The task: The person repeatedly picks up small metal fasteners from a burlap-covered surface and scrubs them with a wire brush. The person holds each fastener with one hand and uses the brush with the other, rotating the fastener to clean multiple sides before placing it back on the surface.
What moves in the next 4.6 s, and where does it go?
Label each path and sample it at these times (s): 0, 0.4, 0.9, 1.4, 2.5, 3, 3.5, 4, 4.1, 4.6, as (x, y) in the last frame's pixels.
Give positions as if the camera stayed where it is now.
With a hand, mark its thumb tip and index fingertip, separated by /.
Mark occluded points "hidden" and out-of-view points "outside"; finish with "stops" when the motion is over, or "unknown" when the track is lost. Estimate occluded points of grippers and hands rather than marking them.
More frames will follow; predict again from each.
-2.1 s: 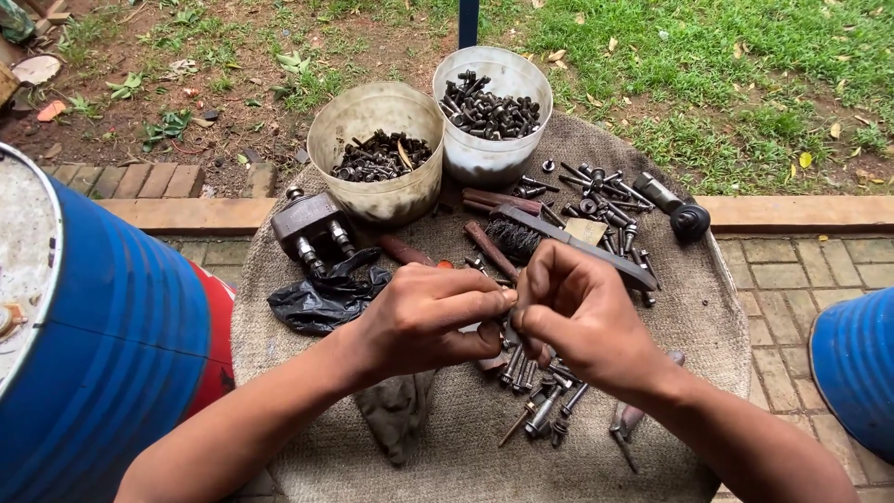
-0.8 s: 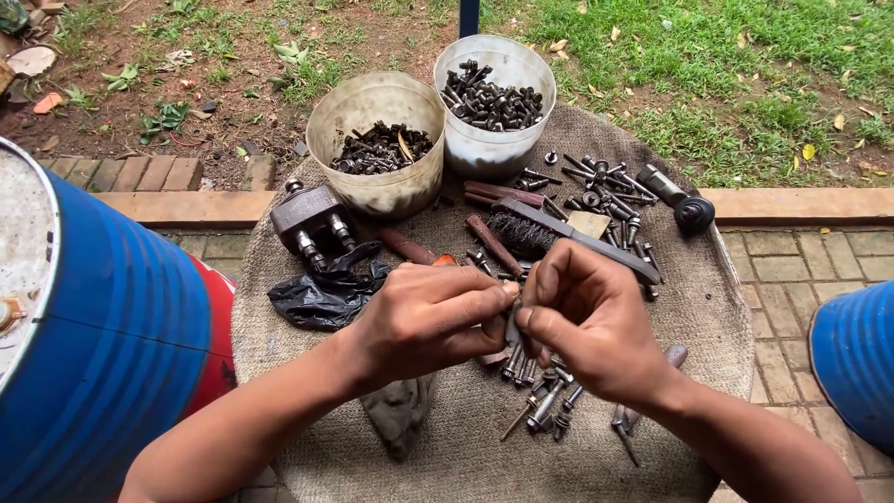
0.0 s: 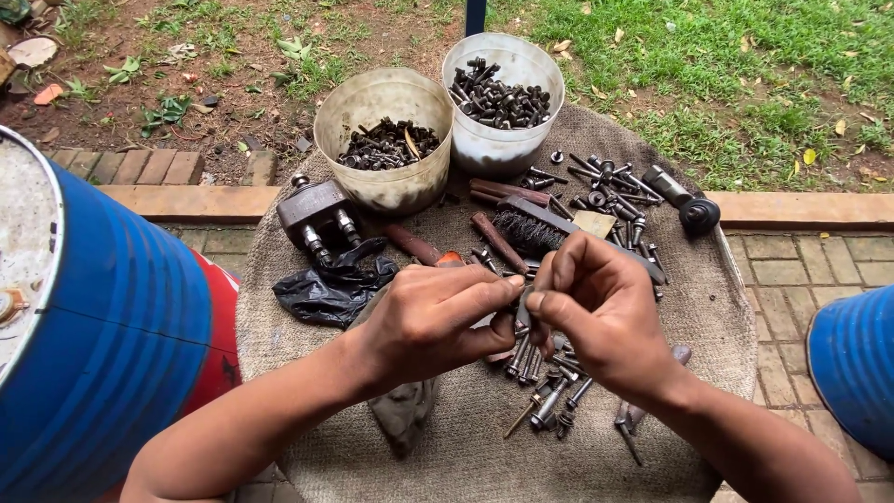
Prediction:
small dark metal bolt: (518, 305) (518, 306) (513, 306) (521, 329) (522, 336) (515, 328) (511, 320) (521, 310) stops
small gray piece of sandpaper: (527, 307) (543, 279) (520, 302) (548, 319) (531, 340) (525, 331) (562, 317) (529, 310) stops
left hand: (506, 296)/(517, 298) (511, 301)/(521, 295) (511, 309)/(521, 290) (509, 335)/(527, 297) (511, 343)/(528, 312) (504, 330)/(524, 305) (512, 336)/(515, 303) (517, 328)/(514, 289) (515, 324)/(511, 284) (515, 309)/(514, 282)
right hand: (525, 295)/(557, 294) (553, 262)/(579, 252) (517, 314)/(512, 313) (553, 336)/(576, 300) (543, 361)/(529, 349) (544, 359)/(524, 333) (573, 323)/(569, 316) (532, 313)/(524, 306) (530, 315)/(523, 310) (525, 308)/(522, 302)

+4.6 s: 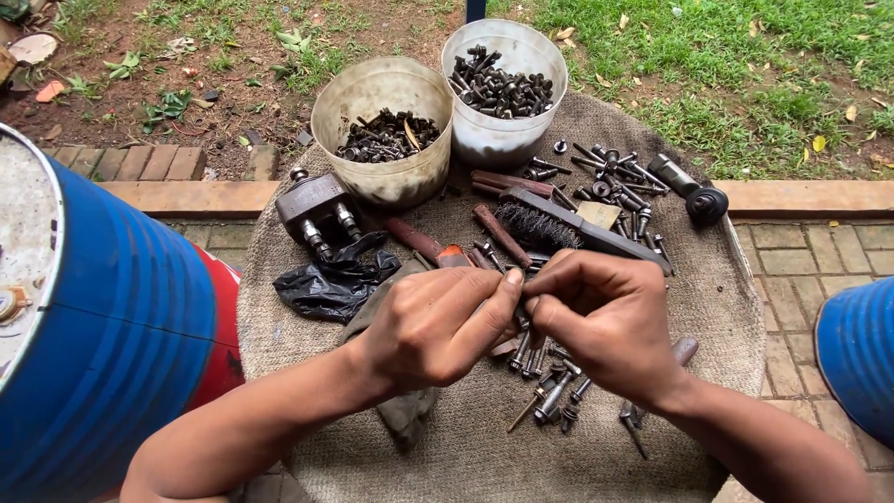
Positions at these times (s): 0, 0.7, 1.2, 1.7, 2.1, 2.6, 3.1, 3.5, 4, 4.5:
small gray piece of sandpaper: (528, 299) (533, 297) (549, 279) (538, 296) (543, 290) (547, 285) (550, 272) (547, 284) (537, 298) (555, 288)
left hand: (515, 304)/(514, 276) (513, 293)/(517, 277) (516, 296)/(520, 280) (515, 304)/(522, 285) (515, 301)/(522, 282) (515, 296)/(519, 284) (517, 296)/(522, 280) (520, 300)/(520, 281) (522, 312)/(520, 278) (527, 320)/(524, 280)
right hand: (526, 301)/(522, 296) (523, 298)/(532, 301) (534, 288)/(541, 256) (531, 298)/(543, 272) (530, 299)/(545, 270) (537, 293)/(551, 260) (540, 283)/(562, 248) (540, 288)/(560, 256) (539, 297)/(560, 265) (557, 281)/(584, 255)

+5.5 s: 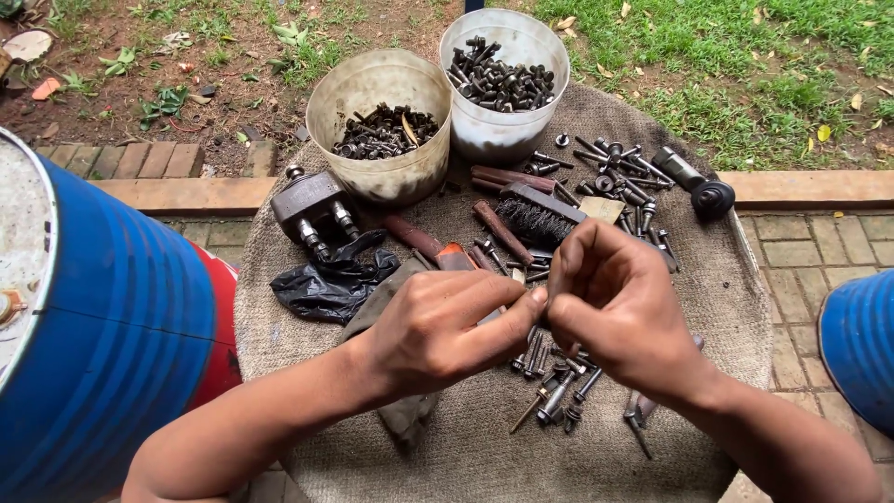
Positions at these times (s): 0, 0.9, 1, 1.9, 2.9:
small dark metal bolt: (541, 306) (487, 253) (488, 254) (500, 288) (514, 321)
small gray piece of sandpaper: (550, 302) hidden hidden hidden (565, 317)
left hand: (526, 309)/(536, 294) (488, 258)/(489, 230) (490, 256)/(491, 231) (503, 300)/(501, 265) (509, 339)/(521, 303)
right hand: (547, 300)/(564, 288) (532, 273)/(528, 266) (535, 253)/(535, 249) (565, 254)/(572, 271) (574, 327)/(575, 310)

